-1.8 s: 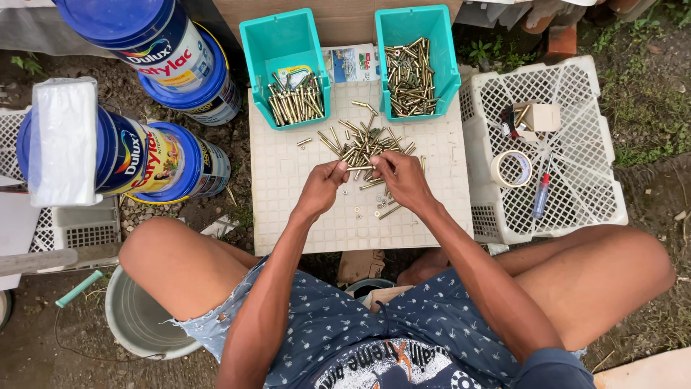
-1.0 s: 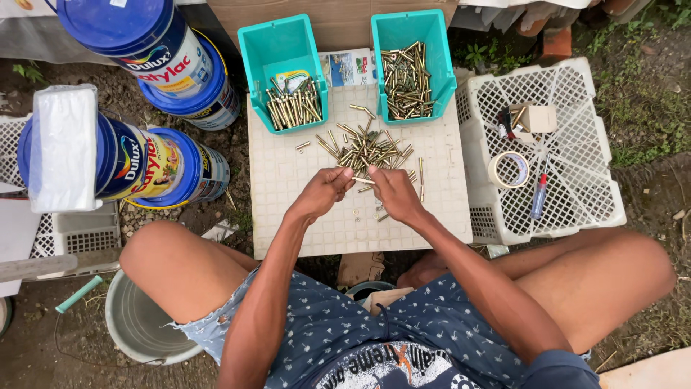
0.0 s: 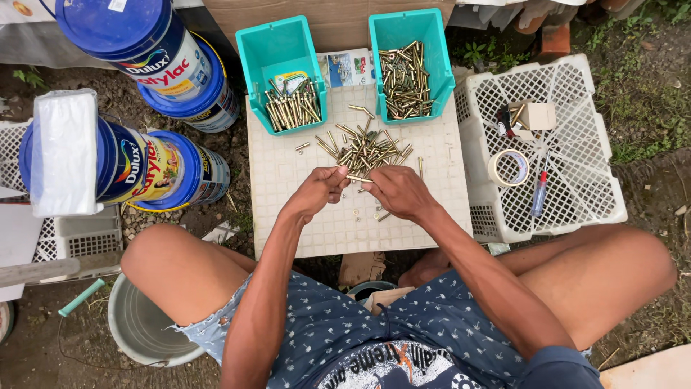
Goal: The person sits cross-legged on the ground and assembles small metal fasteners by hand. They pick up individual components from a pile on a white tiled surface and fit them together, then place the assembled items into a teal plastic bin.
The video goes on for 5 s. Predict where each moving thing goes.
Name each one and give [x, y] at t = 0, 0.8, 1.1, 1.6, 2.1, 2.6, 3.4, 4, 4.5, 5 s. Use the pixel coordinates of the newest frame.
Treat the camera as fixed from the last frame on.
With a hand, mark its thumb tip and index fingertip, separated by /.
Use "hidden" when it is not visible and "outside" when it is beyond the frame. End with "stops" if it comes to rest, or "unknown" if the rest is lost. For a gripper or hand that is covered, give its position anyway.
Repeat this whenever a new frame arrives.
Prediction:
brass anchor bolt: [358, 178] [358, 177] [359, 176] [357, 173] [360, 178] [359, 180] [365, 169] [369, 170] [295, 124] hidden
left hand: [348, 165]/[344, 185] [348, 163]/[343, 185] [348, 163]/[342, 184] [349, 163]/[347, 184] [354, 165]/[351, 187] [355, 166]/[348, 187] [359, 173]/[364, 172] [365, 180]/[366, 174] [302, 127]/[294, 127] [312, 123]/[302, 128]
right hand: [364, 184]/[377, 185] [364, 182]/[380, 182] [362, 182]/[377, 180] [367, 174]/[379, 187] [367, 185]/[381, 188] [368, 183]/[381, 190] [374, 159]/[391, 179] [377, 152]/[376, 178] [377, 178]/[377, 192] [374, 180]/[376, 194]

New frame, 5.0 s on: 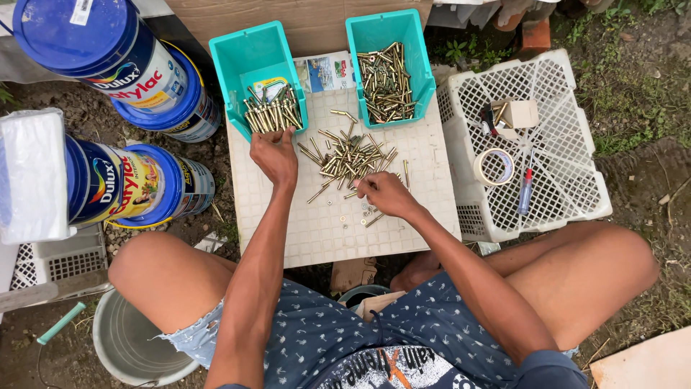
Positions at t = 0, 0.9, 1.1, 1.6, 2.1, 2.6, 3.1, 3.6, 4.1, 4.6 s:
brass threaded bolt: [318, 192] [318, 192] [318, 192] [318, 192] [318, 192] [318, 192] hidden hidden hidden [336, 167]
left hand: [293, 130]/[282, 135] [286, 123]/[284, 123] [289, 118]/[286, 121] [283, 123]/[284, 125] [286, 124]/[279, 117] [286, 125]/[281, 113] [330, 198]/[330, 192] [339, 203]/[338, 197] [346, 192]/[348, 177] [335, 172]/[338, 165]
right hand: [357, 186]/[360, 200] [353, 189]/[358, 198] [352, 190]/[357, 198] [354, 191]/[359, 198] [353, 192]/[359, 198] [368, 179]/[368, 180] [372, 183]/[365, 177] [368, 190]/[369, 179] [365, 192]/[362, 183] [366, 162]/[364, 139]

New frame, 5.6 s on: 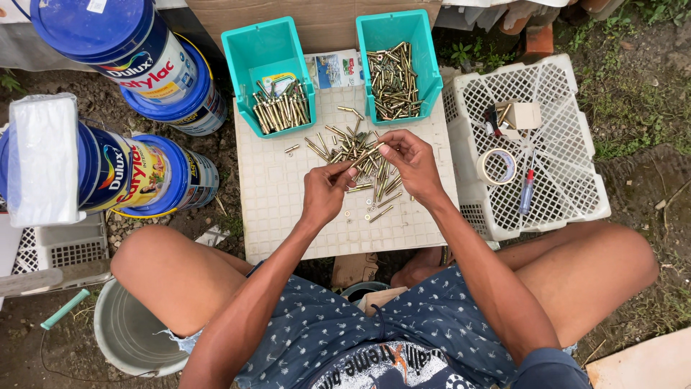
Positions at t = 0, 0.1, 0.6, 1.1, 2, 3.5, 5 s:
brass threaded bolt: [354, 163] [354, 163] [357, 169] [354, 176] [336, 171] [334, 181] [338, 178]
brass anchor sleeve: [373, 150] [373, 150] [366, 161] [363, 165] [388, 168] hidden hidden
left hand: [354, 170]/[357, 161] [354, 171]/[358, 161] [352, 172]/[360, 158] [354, 169]/[365, 163] [338, 163]/[340, 162] [341, 169]/[344, 167] [341, 167]/[346, 166]
right hand: [379, 146]/[380, 136] [379, 146]/[380, 136] [366, 161]/[367, 152] [360, 173]/[360, 164] [390, 170]/[386, 167] [372, 174]/[375, 172] [390, 175]/[383, 178]

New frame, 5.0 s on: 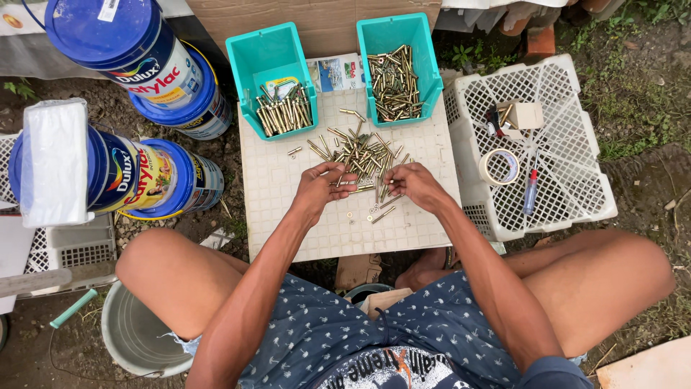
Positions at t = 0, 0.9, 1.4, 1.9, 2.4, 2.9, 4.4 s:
brass threaded bolt: [340, 178] [336, 172] [330, 177] [315, 179] [313, 180] [315, 181] [338, 187]
brass anchor sleeve: hidden hidden hidden hidden hidden [376, 150] [351, 162]
left hand: [343, 168]/[348, 167] [334, 160]/[341, 163] [330, 166]/[336, 167] [315, 169]/[320, 167] [314, 170]/[319, 169] [316, 172]/[320, 171] [342, 177]/[345, 176]
right hand: [392, 176]/[386, 179] [428, 162]/[427, 163] [408, 154]/[405, 150] [384, 158]/[383, 157] [383, 152]/[380, 149] [375, 152]/[374, 151] [349, 162]/[354, 153]

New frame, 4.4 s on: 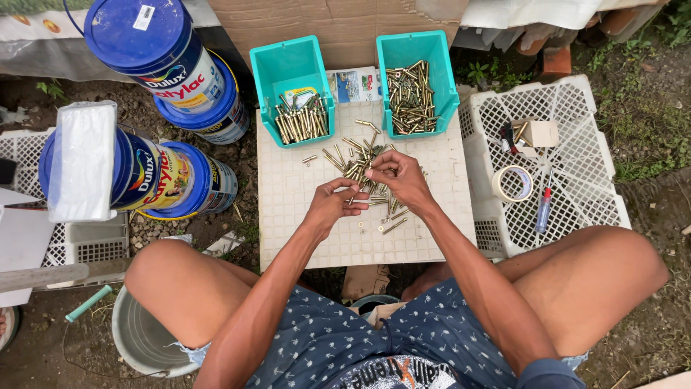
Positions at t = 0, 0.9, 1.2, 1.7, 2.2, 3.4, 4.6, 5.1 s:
brass threaded bolt: [353, 197] [352, 199] [360, 192] [361, 185] [360, 187] [360, 191] [359, 191] [354, 194]
brass anchor sleeve: [367, 173] [362, 184] [364, 188] [364, 181] hidden hidden hidden hidden
right hand: [365, 173]/[371, 164] [356, 199]/[362, 174] [368, 201]/[360, 172] [371, 175]/[357, 174] [388, 184]/[372, 175] [365, 195]/[362, 174] [366, 196]/[359, 175] [368, 194]/[370, 156]

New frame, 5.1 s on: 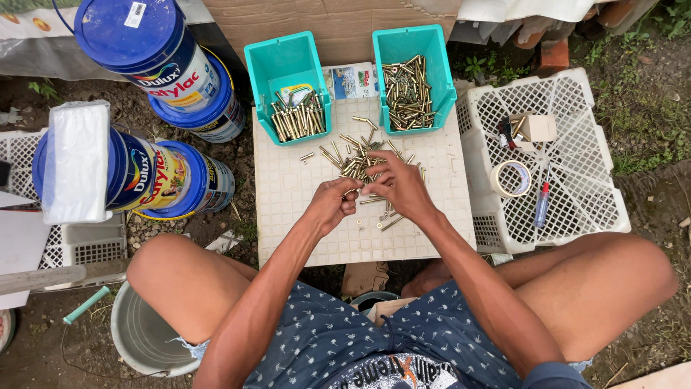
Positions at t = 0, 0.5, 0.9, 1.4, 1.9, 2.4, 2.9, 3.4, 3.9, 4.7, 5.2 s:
brass threaded bolt: [352, 191] [355, 191] [357, 188] [366, 184] [366, 186] [371, 184] [375, 176] [373, 173] [375, 170] [382, 181] [379, 180]
left hand: [362, 184]/[362, 184] [364, 184]/[366, 183] [367, 180]/[368, 178] [370, 180]/[369, 180] [366, 183]/[366, 180] [366, 180]/[371, 182] [359, 178]/[367, 187] [357, 164]/[363, 182] [358, 164]/[364, 178] [369, 173]/[369, 189] [366, 169]/[366, 187]
right hand: [366, 190]/[367, 152] [377, 182]/[372, 168] [373, 183]/[367, 166] [377, 184]/[366, 167] [379, 184]/[366, 167] [380, 180]/[369, 175] [395, 166]/[386, 162] [391, 181]/[381, 168] [386, 183]/[392, 164] [397, 163]/[396, 195] [393, 169]/[390, 197]

